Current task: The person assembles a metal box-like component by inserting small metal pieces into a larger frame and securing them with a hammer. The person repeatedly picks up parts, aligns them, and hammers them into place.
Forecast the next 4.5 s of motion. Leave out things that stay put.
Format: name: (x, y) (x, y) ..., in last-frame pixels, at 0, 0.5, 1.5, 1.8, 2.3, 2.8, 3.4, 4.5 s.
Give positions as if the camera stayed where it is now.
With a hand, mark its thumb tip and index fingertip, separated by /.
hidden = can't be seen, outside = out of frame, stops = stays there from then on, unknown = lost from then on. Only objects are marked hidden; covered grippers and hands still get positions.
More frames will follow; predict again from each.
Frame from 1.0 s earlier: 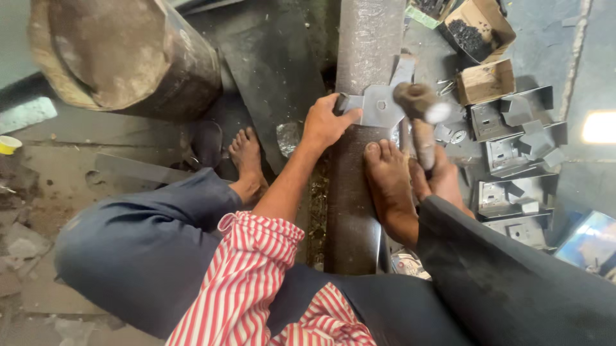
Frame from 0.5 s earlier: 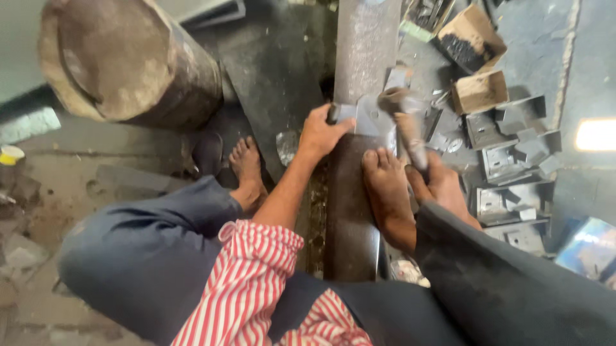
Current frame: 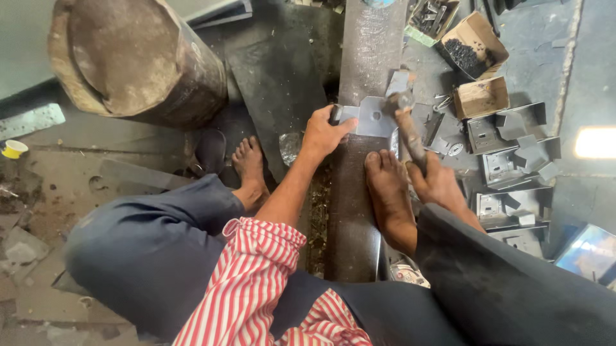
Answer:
wooden-handled hammer: (408, 130) (421, 153) (421, 147) (421, 147) (393, 146) (427, 146) (390, 151) (396, 154)
flat metal plate with tabs: (375, 115) (451, 105) (508, 202) hidden hidden hidden hidden hidden
flat metal plate with tabs: hidden hidden hidden (571, 189) (381, 95) (331, 117) (340, 112) (346, 128)
small dark metal punch: (336, 114) (404, 109) (372, 127) (384, 130) (334, 101) (302, 128) (307, 119) (299, 126)
left hand: (355, 121)/(349, 118) (421, 115)/(409, 121) (391, 127)/(384, 128) (405, 132)/(407, 132) (352, 98)/(352, 93) (316, 119)/(321, 123) (318, 113)/(312, 112) (311, 119)/(306, 126)
right hand: (410, 168)/(421, 163) (470, 149)/(473, 135) (506, 202)/(525, 196) (557, 178)/(568, 175) (425, 167)/(440, 144) (424, 210)/(425, 204) (398, 197)/(401, 185) (402, 201)/(411, 196)

